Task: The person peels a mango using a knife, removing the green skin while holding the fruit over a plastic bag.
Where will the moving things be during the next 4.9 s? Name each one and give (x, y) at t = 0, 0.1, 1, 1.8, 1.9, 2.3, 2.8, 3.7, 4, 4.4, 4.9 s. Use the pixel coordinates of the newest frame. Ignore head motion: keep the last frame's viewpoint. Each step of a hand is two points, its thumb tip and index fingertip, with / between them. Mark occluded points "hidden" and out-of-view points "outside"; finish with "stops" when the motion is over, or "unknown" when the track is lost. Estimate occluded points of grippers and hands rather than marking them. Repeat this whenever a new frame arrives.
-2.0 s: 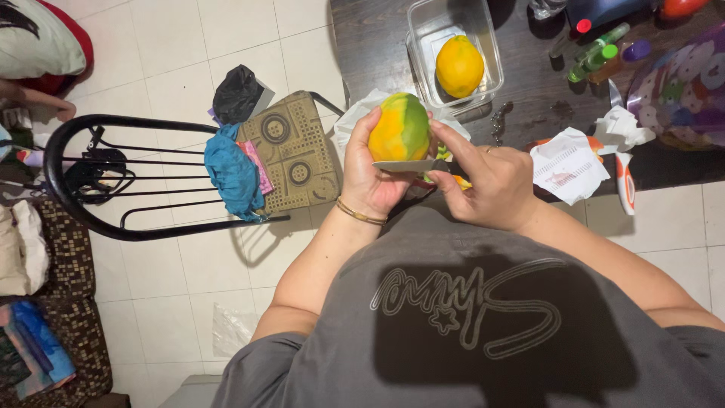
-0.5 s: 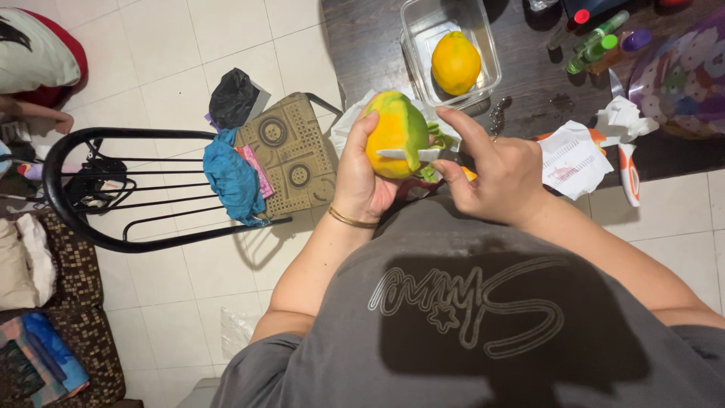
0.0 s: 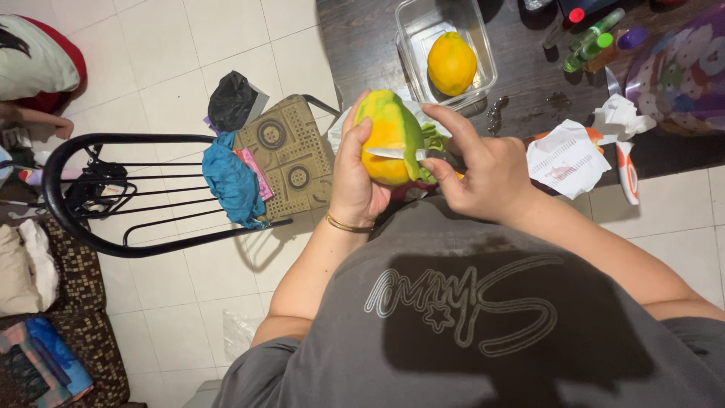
large yellow-green mango: (387, 137) (384, 138) (373, 141) (386, 146) (381, 146) (390, 153) (391, 159) (404, 169) (406, 169) (383, 167) (390, 159)
black-handled knife: (420, 154) (428, 154) (429, 148) (432, 155) (433, 156) (429, 156) (428, 155) (439, 148) (439, 140) (454, 129) (434, 125)
left hand: (364, 122)/(371, 92) (360, 122)/(367, 91) (352, 132)/(357, 91) (364, 140)/(370, 93) (360, 139)/(365, 92) (370, 143)/(380, 98) (369, 153)/(383, 102) (380, 162)/(403, 111) (380, 162)/(404, 109) (357, 164)/(383, 107) (372, 160)/(380, 109)
right hand: (427, 163)/(431, 105) (432, 162)/(438, 103) (434, 155)/(441, 98) (438, 165)/(439, 110) (438, 166)/(441, 111) (433, 164)/(436, 105) (436, 164)/(435, 104) (446, 155)/(454, 96) (447, 149)/(455, 91) (456, 136)/(466, 88) (415, 141)/(416, 128)

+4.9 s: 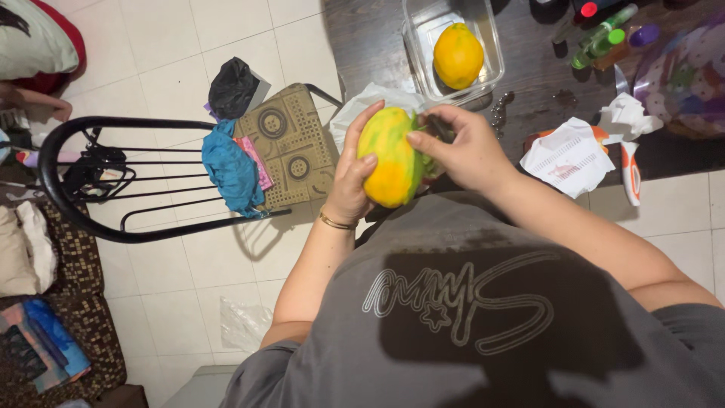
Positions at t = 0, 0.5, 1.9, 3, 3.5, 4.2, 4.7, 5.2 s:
large yellow-green mango: (390, 156) (358, 152) (382, 131) (386, 136) (386, 137) (386, 140) (383, 145) (378, 145)
black-handled knife: (435, 122) (430, 112) (414, 163) (417, 158) (419, 156) (417, 150) (415, 154) (430, 150)
left hand: (371, 158)/(380, 105) (341, 150)/(341, 107) (355, 116)/(390, 101) (366, 124)/(380, 95) (366, 128)/(378, 91) (364, 128)/(375, 93) (363, 136)/(375, 94) (359, 136)/(372, 90)
right hand: (415, 139)/(416, 125) (413, 132)/(420, 122) (413, 168)/(421, 117) (419, 164)/(425, 110) (421, 163)/(428, 106) (421, 159)/(428, 99) (419, 163)/(425, 105) (433, 158)/(438, 98)

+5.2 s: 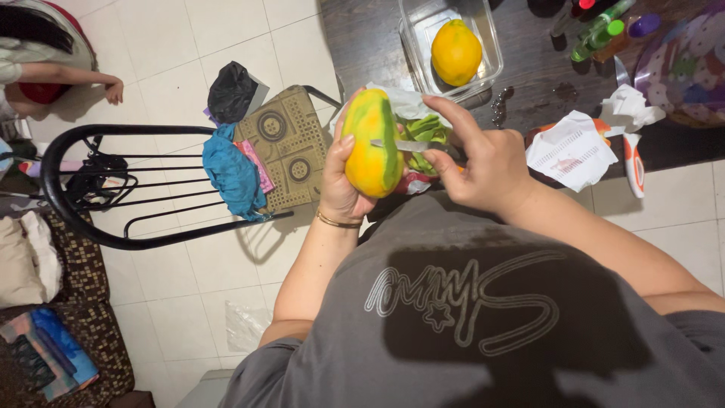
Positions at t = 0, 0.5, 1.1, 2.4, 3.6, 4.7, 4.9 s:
large yellow-green mango: (372, 143) (381, 150) (382, 158) (391, 163) (391, 158) (365, 151) (374, 149)
black-handled knife: (424, 146) (417, 148) (422, 146) (436, 132) (432, 105) (437, 101) (440, 96)
left hand: (352, 135)/(364, 89) (360, 148)/(374, 93) (359, 153)/(381, 99) (369, 156)/(393, 106) (383, 159)/(383, 111) (339, 136)/(380, 128) (347, 133)/(388, 125)
right hand: (427, 154)/(429, 94) (422, 157)/(425, 99) (426, 153)/(428, 96) (438, 141)/(445, 85) (416, 126)/(412, 123) (438, 121)/(437, 114) (434, 111)/(440, 104)

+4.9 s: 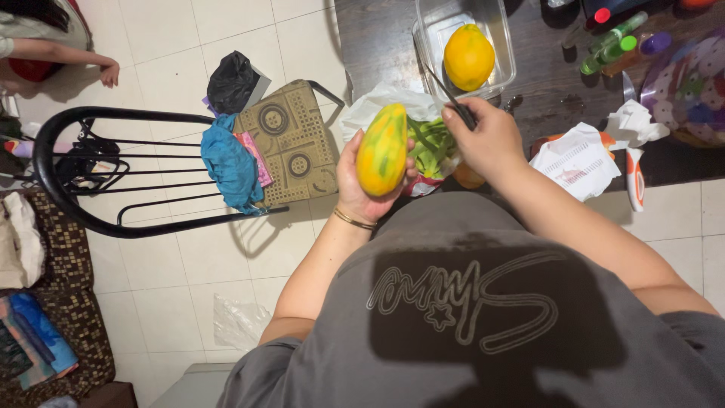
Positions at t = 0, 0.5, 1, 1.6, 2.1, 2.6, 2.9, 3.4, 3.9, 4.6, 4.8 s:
large yellow-green mango: (383, 150) (388, 133) (391, 136) (387, 138) (384, 145) (386, 153) (386, 155) (389, 159) (390, 162) (389, 170) (392, 169)
black-handled knife: (453, 101) (424, 161) (425, 163) (424, 157) (432, 146) (433, 159) (432, 161) (431, 153) (435, 145) (441, 134) (442, 136)
left hand: (357, 132)/(399, 126) (357, 117)/(396, 107) (364, 123)/(406, 117) (362, 127)/(396, 111) (358, 130)/(398, 112) (363, 139)/(395, 103) (365, 141)/(399, 106) (367, 146)/(402, 112) (369, 148)/(404, 118) (368, 150)/(413, 146) (371, 152)/(417, 143)
right hand: (446, 115)/(452, 109) (425, 170)/(432, 117) (423, 169)/(431, 121) (426, 163)/(431, 117) (436, 154)/(441, 103) (439, 168)/(439, 113) (437, 170)/(438, 112) (437, 164)/(440, 105) (437, 155)/(443, 100) (440, 144)/(439, 99) (445, 137)/(436, 99)

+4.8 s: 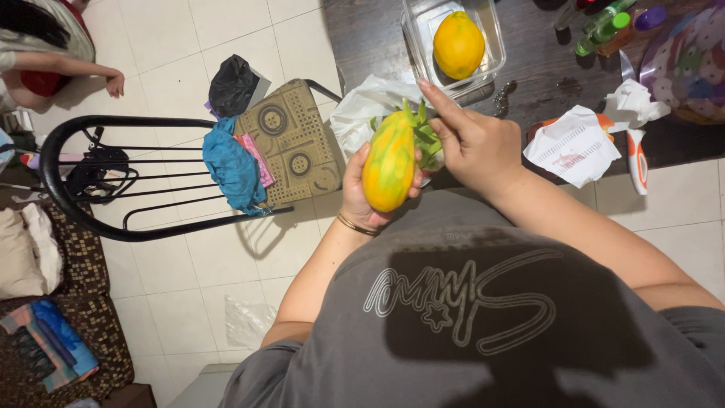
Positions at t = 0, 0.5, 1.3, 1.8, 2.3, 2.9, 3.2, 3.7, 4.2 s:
large yellow-green mango: (390, 162) (360, 164) (373, 162) (394, 118) (426, 34) (436, 6) stops
black-handled knife: (431, 122) (425, 128) (429, 126) (469, 102) (493, 61) (544, 45) (582, 68) (628, 124) (651, 142)
small orange mango piece: hidden hidden hidden (467, 159) (467, 159) (467, 159) (467, 159) (467, 159) (490, 163)
left hand: (362, 143)/(408, 132) (334, 151)/(368, 139) (345, 150)/(369, 131) (395, 112)/(379, 75) outside (448, 20)/outside (486, 88)/(490, 64) (512, 164)/(530, 122) (525, 154)/(545, 139)
right hand: (434, 123)/(422, 85) (446, 143)/(407, 119) (443, 146)/(413, 138) (467, 114)/(477, 62) (493, 79)/(512, 30) (542, 60)/(561, 24) (574, 83)/(579, 74) (608, 133)/(616, 118) (631, 153)/(640, 136)

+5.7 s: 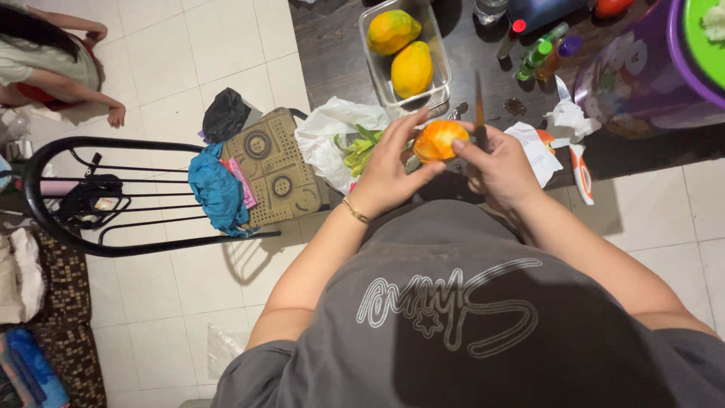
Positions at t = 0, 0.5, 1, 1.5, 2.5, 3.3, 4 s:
black-handled knife: (480, 124) (434, 150) (410, 158) (404, 161) (411, 164) (412, 166) (417, 164)
small orange mango piece: (441, 141) (415, 142) (397, 143) (404, 142) (418, 150) (415, 153) (411, 157)
left hand: (437, 171)/(421, 114) (376, 123)/(406, 121) (364, 119)/(390, 128) (373, 119)/(392, 127) (387, 126)/(403, 135) (385, 130)/(402, 134) (375, 133)/(390, 129)
right hand: (459, 144)/(449, 129) (410, 166)/(414, 124) (416, 170)/(414, 128) (409, 171)/(397, 138) (417, 170)/(415, 133) (419, 171)/(416, 125) (419, 171)/(419, 117)

